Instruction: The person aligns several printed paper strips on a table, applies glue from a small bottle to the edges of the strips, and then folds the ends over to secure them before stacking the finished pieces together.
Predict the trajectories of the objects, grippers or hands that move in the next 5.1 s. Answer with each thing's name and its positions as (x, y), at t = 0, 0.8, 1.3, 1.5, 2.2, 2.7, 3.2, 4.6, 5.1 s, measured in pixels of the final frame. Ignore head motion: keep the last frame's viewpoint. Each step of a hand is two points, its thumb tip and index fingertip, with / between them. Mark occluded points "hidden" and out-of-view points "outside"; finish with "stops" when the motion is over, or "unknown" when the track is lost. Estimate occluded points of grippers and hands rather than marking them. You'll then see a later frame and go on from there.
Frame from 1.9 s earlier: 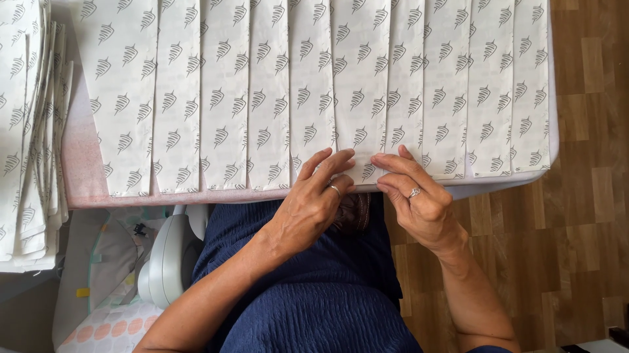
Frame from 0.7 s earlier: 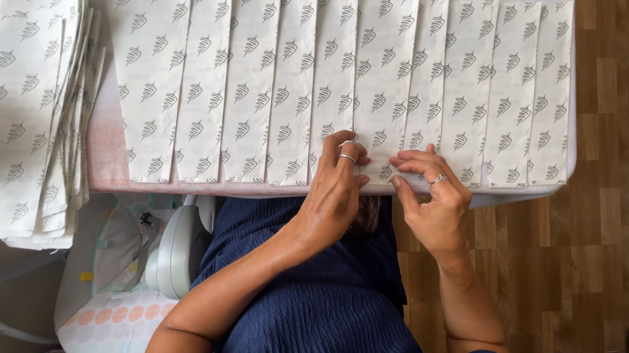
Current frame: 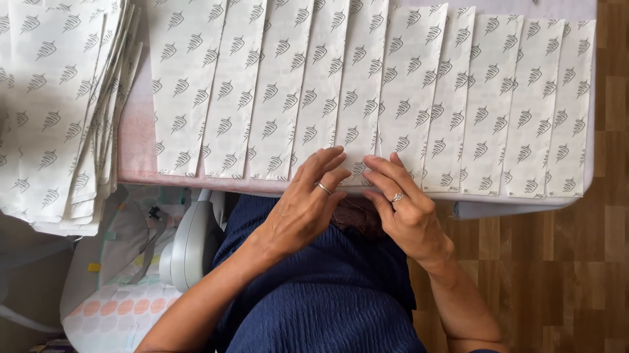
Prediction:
left hand: (347, 188)/(347, 172) (342, 178)/(331, 182) (336, 173)/(337, 162) (347, 176)/(339, 161) (332, 181)/(345, 172) (292, 182)/(289, 168) (289, 181)/(287, 181) (284, 175)/(289, 168) (245, 182)/(240, 167)
right hand: (362, 187)/(362, 173) (360, 178)/(373, 181) (365, 175)/(367, 165) (363, 176)/(369, 169) (361, 174)/(366, 166) (313, 184)/(310, 170) (315, 181)/(318, 181) (309, 171)/(316, 168) (265, 182)/(257, 167)

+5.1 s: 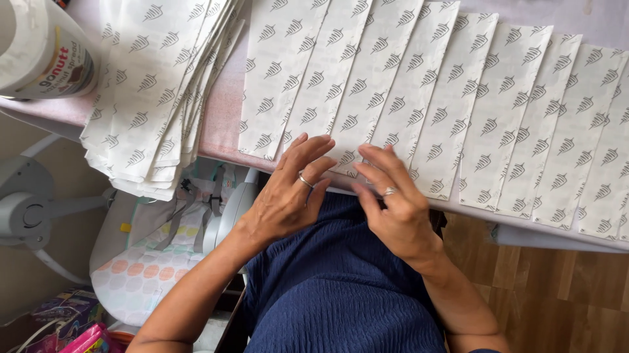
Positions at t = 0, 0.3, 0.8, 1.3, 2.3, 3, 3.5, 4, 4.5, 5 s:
left hand: (333, 176)/(335, 161) (327, 177)/(333, 165) (329, 172)/(325, 176) (324, 168)/(322, 155) (315, 171)/(324, 166) (280, 167)/(280, 165) (284, 158)/(276, 165) (275, 149)/(278, 146) (281, 152)/(269, 145) (297, 157)/(274, 147)
right hand: (354, 179)/(353, 164) (345, 181)/(349, 170) (352, 172)/(357, 181) (347, 168)/(353, 161) (356, 171)/(351, 163) (306, 170)/(309, 168) (303, 160)/(316, 167) (306, 160)/(307, 153) stops

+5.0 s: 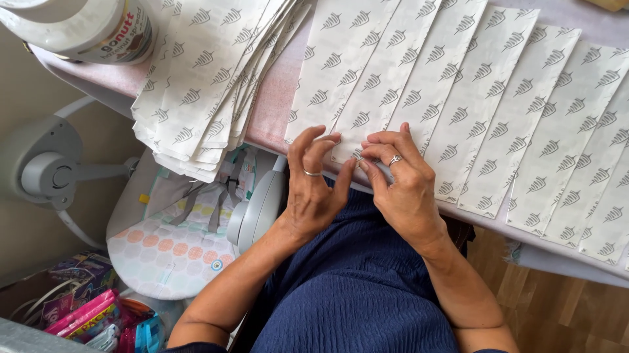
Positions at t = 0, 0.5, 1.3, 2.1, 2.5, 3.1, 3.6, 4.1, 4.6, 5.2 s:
dark navy cloth: hidden hidden hidden hidden hidden hidden hidden hidden (429, 255) (311, 205)
left hand: (351, 156)/(334, 144) (331, 149)/(329, 142) (309, 146)/(310, 135) (283, 144)/(282, 142) (289, 137)/(278, 138) (290, 132)/(275, 116) (289, 133)/(275, 116) (402, 241)/(405, 231) (425, 265)/(439, 225) (283, 171)/(268, 208)
right hand: (358, 157)/(363, 153) (355, 159)/(363, 155) (363, 158)/(362, 151) (310, 154)/(315, 154) (310, 143)/(317, 153) (310, 145)/(313, 140) (313, 145)/(311, 138) (435, 236)/(426, 233) (428, 248)/(430, 233) (381, 229)/(382, 234)

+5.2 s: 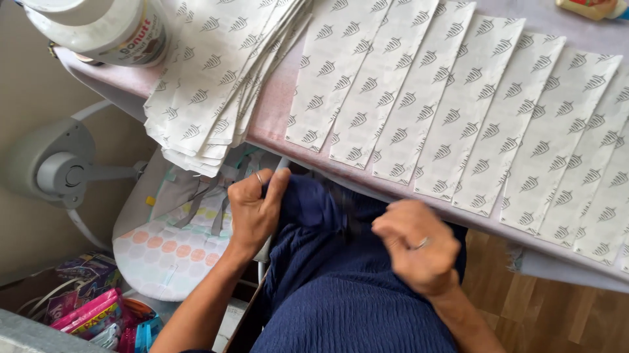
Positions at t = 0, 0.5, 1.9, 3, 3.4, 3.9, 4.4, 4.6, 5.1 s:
dark navy cloth: (310, 201) (334, 170) (337, 178) (347, 187) (350, 188) (345, 180) (325, 180) (346, 186) (347, 188)
left hand: (283, 168)/(268, 203) (350, 162)/(325, 157) (345, 167)/(342, 162) (346, 158)/(331, 163) (361, 162)/(338, 164) (351, 160)/(350, 153) (314, 153)/(305, 157) (352, 160)/(342, 157) (348, 159)/(339, 158)
right hand: (375, 222)/(376, 227) (356, 157)/(361, 158) stops

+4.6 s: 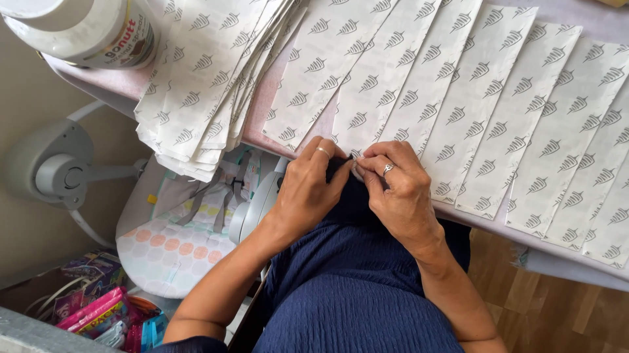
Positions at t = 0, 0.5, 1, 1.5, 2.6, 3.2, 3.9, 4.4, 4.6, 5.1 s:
dark navy cloth: (344, 190) (345, 192) (343, 194) (332, 196) (329, 200) (318, 216) (332, 204) (342, 215) stops
left hand: (350, 161)/(340, 159) (346, 161)/(336, 161) (344, 162)/(340, 159) (323, 158)/(323, 158) (308, 173)/(318, 151) (328, 189)/(311, 195) (380, 217)/(370, 225) (330, 154)/(307, 167) (316, 152)/(305, 161) (330, 155)/(306, 153)

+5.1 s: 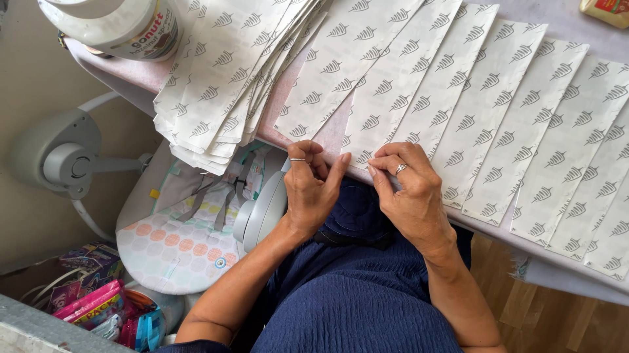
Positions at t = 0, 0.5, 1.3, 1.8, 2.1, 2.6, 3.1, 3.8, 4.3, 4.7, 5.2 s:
left hand: (342, 155)/(319, 151) (345, 156)/(319, 149) (329, 168)/(319, 151) (324, 172)/(342, 158) (316, 172)/(324, 149) (319, 167)/(315, 167) (329, 171)/(339, 167) (328, 168)/(341, 165) (337, 162)/(338, 160) (344, 164)/(339, 167) (335, 166)/(336, 164)

